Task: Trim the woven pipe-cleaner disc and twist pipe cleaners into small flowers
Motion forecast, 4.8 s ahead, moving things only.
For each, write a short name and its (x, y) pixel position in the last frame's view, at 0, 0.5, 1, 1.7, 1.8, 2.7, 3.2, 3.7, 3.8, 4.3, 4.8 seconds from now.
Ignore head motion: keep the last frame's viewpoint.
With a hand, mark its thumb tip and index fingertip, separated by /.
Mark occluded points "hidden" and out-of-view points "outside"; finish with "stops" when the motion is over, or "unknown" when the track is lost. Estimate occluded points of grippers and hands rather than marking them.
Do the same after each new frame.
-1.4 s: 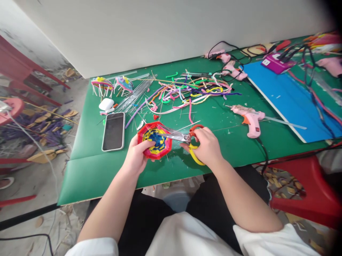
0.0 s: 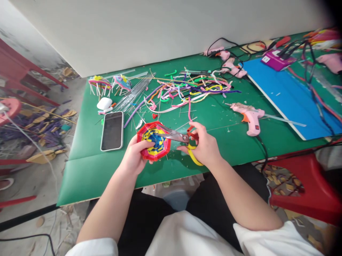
woven multicolored pipe-cleaner disc: (153, 141) (154, 142) (156, 144) (157, 146) (156, 146) (156, 148) (155, 138) (153, 142) (154, 144) (159, 148) (160, 148)
scissors with red and yellow handles: (186, 139) (186, 140) (186, 142) (187, 145) (187, 145) (187, 147) (199, 140) (190, 136) (188, 138) (188, 141) (188, 142)
left hand: (156, 143)/(155, 135) (156, 144)/(155, 133) (157, 146)/(157, 136) (158, 148)/(159, 139) (157, 149)/(159, 139) (156, 150)/(158, 142) (158, 138)/(155, 131) (153, 135)/(154, 132) (155, 137)/(155, 134) (161, 141)/(161, 137) (157, 139)/(161, 136)
right hand: (179, 146)/(189, 125) (178, 150)/(185, 124) (177, 153)/(184, 132) (183, 148)/(186, 138) (185, 149)/(186, 139) (188, 150)/(186, 140) (183, 145)/(192, 132) (179, 150)/(188, 124) (178, 151)/(186, 126) (181, 147)/(185, 131) (178, 150)/(185, 134)

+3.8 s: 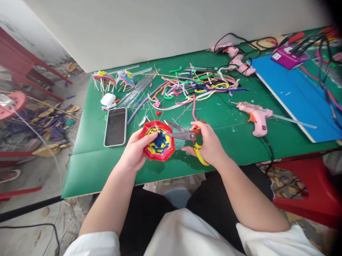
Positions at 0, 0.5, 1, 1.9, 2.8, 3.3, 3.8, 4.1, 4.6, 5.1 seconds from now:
woven multicolored pipe-cleaner disc: (158, 141) (162, 146) (163, 145) (161, 141) (159, 138) (156, 142) (155, 141) (160, 144) (163, 146) (163, 147)
scissors with red and yellow handles: (192, 136) (192, 139) (192, 140) (191, 140) (220, 129) (197, 136) (193, 136) (191, 137) stops
left hand: (159, 134)/(159, 131) (165, 138)/(165, 134) (161, 136)/(165, 133) (167, 144)/(167, 142) (164, 139)/(162, 132) (162, 142)/(159, 134) (162, 143)/(160, 132) (165, 145)/(165, 134) (168, 146)/(169, 137) (169, 147)/(169, 137)
right hand: (182, 149)/(190, 124) (185, 145)/(189, 129) (182, 148)/(189, 133) (193, 146)/(191, 139) (195, 134)/(201, 125) (182, 147)/(193, 118) (181, 147)/(192, 118) (184, 142)/(191, 121) (186, 143)/(191, 123) (185, 144)/(190, 125)

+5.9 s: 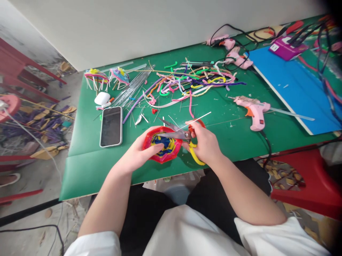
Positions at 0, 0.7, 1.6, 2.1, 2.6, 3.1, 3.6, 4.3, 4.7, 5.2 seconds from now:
woven multicolored pipe-cleaner disc: (162, 144) (161, 140) (164, 140) (163, 136) (138, 130) (141, 143) (146, 148) stops
scissors with red and yellow handles: (187, 135) (187, 134) (191, 135) (190, 134) (202, 105) (187, 125) (184, 131) stops
left hand: (163, 144)/(165, 130) (126, 119)/(127, 137) (161, 135)/(155, 124) (158, 132)/(160, 130) (132, 125)/(136, 119) (137, 134)/(143, 129) (144, 138)/(151, 134) stops
right hand: (182, 141)/(186, 123) (180, 140)/(186, 124) (181, 141)/(186, 125) (180, 141)/(184, 123) (185, 119)/(188, 99) (177, 141)/(178, 114) (176, 142)/(172, 118) stops

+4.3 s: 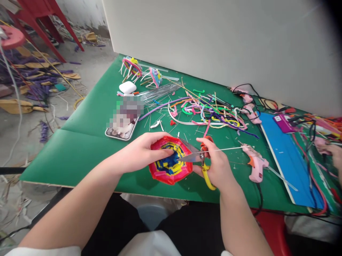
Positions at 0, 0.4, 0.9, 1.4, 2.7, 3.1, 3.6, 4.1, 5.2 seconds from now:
woven multicolored pipe-cleaner disc: (170, 160) (171, 159) (170, 159) (171, 161) (180, 184) (156, 158) (167, 180) (172, 151) (183, 148)
scissors with red and yellow handles: (203, 156) (203, 155) (202, 155) (199, 156) (221, 193) (231, 172) (230, 156) (242, 156) (242, 156)
left hand: (176, 151)/(179, 147) (177, 151)/(180, 146) (177, 151)/(179, 146) (178, 152)/(178, 148) (194, 191)/(190, 180) (162, 155)/(160, 148) (170, 175)/(169, 168) (173, 146)/(172, 144) (186, 142)/(185, 139)
right hand: (189, 163)/(198, 140) (189, 162)/(197, 140) (190, 161)/(196, 140) (194, 161)/(194, 146) (215, 193)/(209, 185) (220, 173)/(221, 164) (227, 160)/(235, 149) (186, 149)/(185, 142) (204, 140)/(205, 140)

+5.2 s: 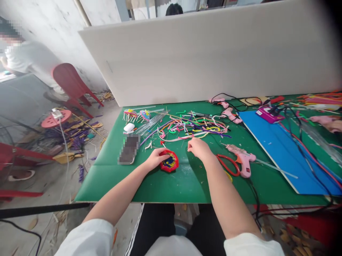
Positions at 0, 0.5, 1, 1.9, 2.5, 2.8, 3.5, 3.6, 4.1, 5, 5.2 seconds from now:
woven multicolored pipe-cleaner disc: (169, 161) (169, 152) (169, 149) (168, 149) (162, 143) (162, 144) (170, 155) (170, 155) (169, 156) (170, 155) (167, 151)
left hand: (170, 156)/(170, 154) (169, 148)/(170, 143) (168, 147)/(168, 141) (169, 149)/(168, 143) (162, 144)/(159, 138) (163, 145)/(160, 138) (169, 152)/(170, 147) (168, 150)/(169, 148) (167, 149)/(168, 148) (165, 148)/(166, 147) (163, 145)/(164, 143)
right hand: (190, 151)/(190, 151) (191, 157)/(192, 152) (193, 153)/(193, 155) (183, 145)/(183, 142) (168, 154)/(162, 152) (179, 141)/(175, 138) (174, 147)/(170, 144) (173, 148)/(170, 142) (170, 149)/(168, 147) stops

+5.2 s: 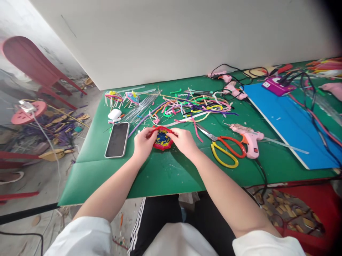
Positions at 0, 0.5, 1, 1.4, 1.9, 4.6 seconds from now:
woven multicolored pipe-cleaner disc: (162, 138) (164, 138) (163, 133) (159, 132) (162, 136) (144, 138)
left hand: (157, 132)/(158, 129) (161, 133)/(162, 127) (158, 134)/(159, 128) (151, 129)/(153, 120) (154, 128)/(157, 123) (153, 122)/(154, 122)
right hand: (167, 134)/(165, 132) (168, 134)/(166, 132) (174, 132)/(165, 125) (164, 143)/(156, 129) (168, 131)/(168, 121) unknown

